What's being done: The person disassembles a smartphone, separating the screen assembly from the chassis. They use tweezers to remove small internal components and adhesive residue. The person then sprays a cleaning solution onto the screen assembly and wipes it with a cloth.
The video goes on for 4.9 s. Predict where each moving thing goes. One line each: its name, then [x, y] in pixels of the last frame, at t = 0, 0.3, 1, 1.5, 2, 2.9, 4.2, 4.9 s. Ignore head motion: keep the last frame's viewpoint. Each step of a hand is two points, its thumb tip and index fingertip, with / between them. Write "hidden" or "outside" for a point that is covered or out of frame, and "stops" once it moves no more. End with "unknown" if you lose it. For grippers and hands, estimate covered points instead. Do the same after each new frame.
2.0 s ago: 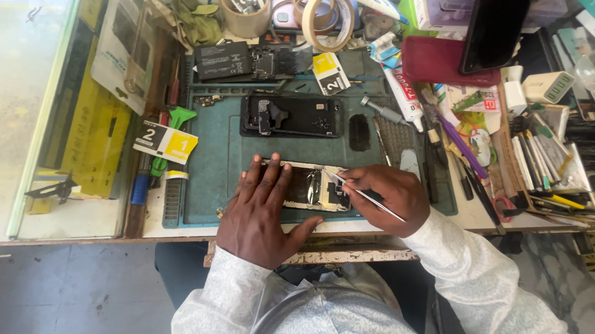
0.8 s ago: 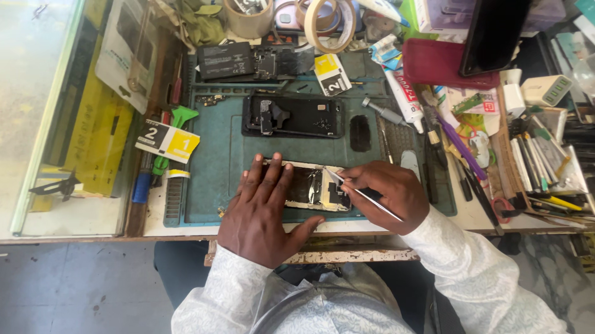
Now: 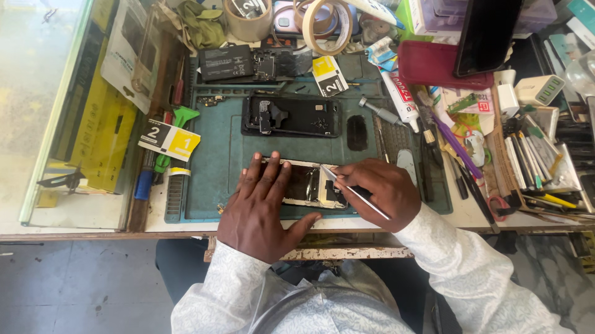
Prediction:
metal tweezers: [356, 193] [360, 193] [385, 225] [388, 279] [403, 240] [406, 213] [359, 179] [353, 177]
left hand: [316, 215]/[284, 163] [317, 216]/[284, 162] [333, 222]/[327, 222] [314, 241]/[304, 254] [306, 311]/[287, 308] [290, 210]/[271, 164] [327, 237]/[307, 185] [327, 237]/[307, 185]
right hand: [342, 187]/[345, 182] [343, 188]/[346, 179] [362, 234]/[364, 225] [380, 287]/[386, 278] [392, 244]/[388, 230] [390, 213]/[389, 190] [340, 178]/[335, 166] [332, 177]/[329, 166]

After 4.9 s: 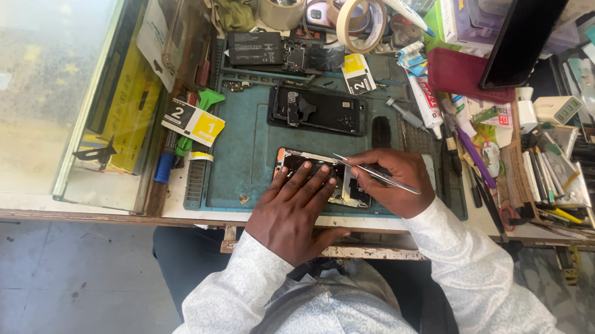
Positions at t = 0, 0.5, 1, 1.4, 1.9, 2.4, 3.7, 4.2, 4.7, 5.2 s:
metal tweezers: [377, 174] [363, 173] [340, 168] [326, 164] [337, 164] [327, 165] [322, 165] [319, 162] stops
left hand: [346, 232]/[329, 179] [345, 232]/[328, 180] [343, 233]/[325, 180] [342, 232]/[323, 185] [338, 232]/[322, 183] [339, 233]/[322, 187] [341, 232]/[322, 187] [341, 232]/[319, 191] stops
right hand: [354, 173]/[352, 162] [342, 171]/[339, 160] [323, 168]/[318, 155] [309, 164]/[304, 151] [314, 163]/[311, 153] [309, 165]/[304, 153] [297, 167]/[295, 156] [295, 161]/[295, 153] [296, 162]/[294, 153] [291, 156]/[295, 148]

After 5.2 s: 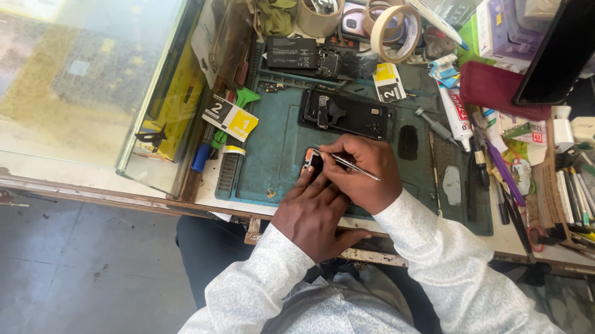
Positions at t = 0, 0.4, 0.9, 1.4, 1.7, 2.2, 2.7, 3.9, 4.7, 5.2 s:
phone screen assembly: [341, 179] [344, 179] [351, 182] [353, 181] [353, 181] [353, 181] [343, 182] stops
metal tweezers: [348, 164] [370, 170] [423, 187] [442, 195] [442, 199] [446, 214] [442, 216] [350, 188] [347, 194] [347, 198]
left hand: [364, 233]/[345, 194] [365, 233]/[350, 185] [370, 233]/[356, 183] [372, 234]/[357, 183] [371, 223]/[359, 183] [370, 219]/[357, 183] [330, 209]/[322, 167] [288, 192]/[288, 185] [275, 191]/[299, 161] [276, 191]/[299, 163]
right hand: [323, 157]/[327, 149] [346, 162]/[349, 155] [394, 181]/[395, 175] [415, 187]/[419, 181] [416, 192]/[421, 186] [415, 207]/[419, 202] [411, 206]/[411, 195] [317, 185]/[319, 182] [315, 191]/[315, 184] [315, 198]/[312, 191]

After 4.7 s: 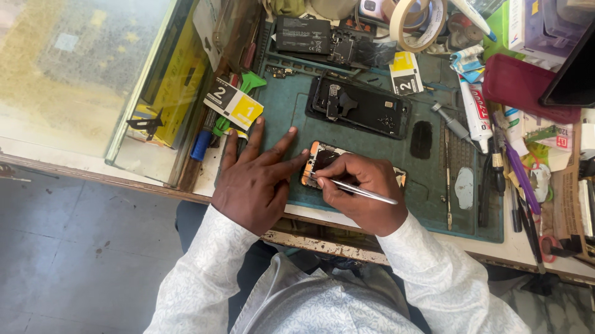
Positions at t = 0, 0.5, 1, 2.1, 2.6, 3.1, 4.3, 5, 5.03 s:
left hand: [279, 181]/[306, 151] [281, 181]/[307, 153] [281, 181]/[306, 154] [284, 183]/[299, 154] [285, 182]/[292, 145] [285, 183]/[294, 149] [289, 184]/[294, 154] stops

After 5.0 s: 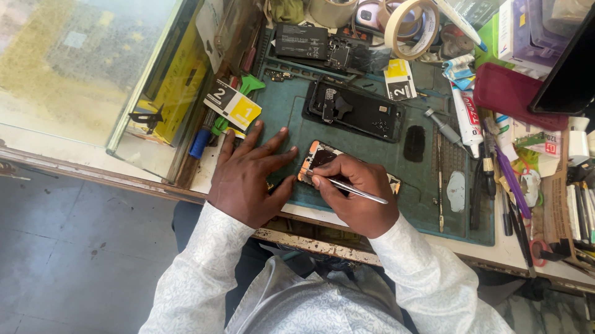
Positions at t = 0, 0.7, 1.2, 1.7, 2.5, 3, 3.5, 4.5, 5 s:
metal tweezers: [347, 187] [354, 176] [352, 175] [346, 182] [349, 180] [346, 184] [349, 178] [345, 178] [343, 177]
left hand: [290, 180]/[295, 151] [297, 168]/[292, 162] [277, 153]/[277, 157] [196, 235]/[191, 217] [301, 224]/[290, 179] [301, 226]/[295, 177] [301, 227]/[293, 174] stops
right hand: [317, 180]/[320, 174] [331, 167]/[332, 166] [331, 165]/[333, 163] [318, 179]/[320, 171] [317, 176]/[318, 169] [312, 180]/[315, 176] [316, 175]/[317, 172] [312, 177]/[316, 176] [312, 176]/[317, 177]

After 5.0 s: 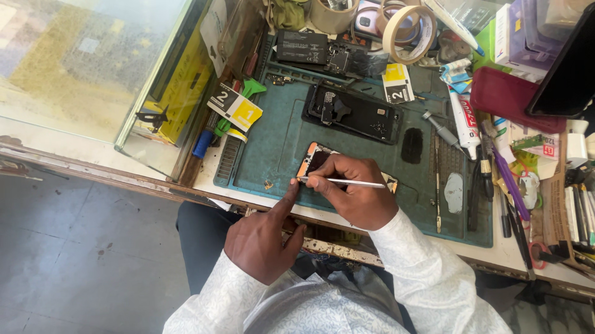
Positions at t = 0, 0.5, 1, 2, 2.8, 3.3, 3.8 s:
phone screen assembly: [346, 175] [346, 175] [346, 175] [335, 207] [315, 172] [327, 161] [341, 159]
metal tweezers: [342, 182] [350, 192] [401, 185] [386, 215] [429, 165] stops
left hand: [299, 231]/[294, 176] [297, 201]/[295, 195] [263, 194]/[257, 206] [343, 195]/[347, 174] [307, 175]/[311, 159] [310, 165]/[314, 150] [328, 181]/[336, 142]
right hand: [312, 180]/[317, 181] [320, 196]/[322, 198] [371, 182]/[366, 165] [358, 234]/[374, 209] [496, 163]/[509, 124] outside unknown

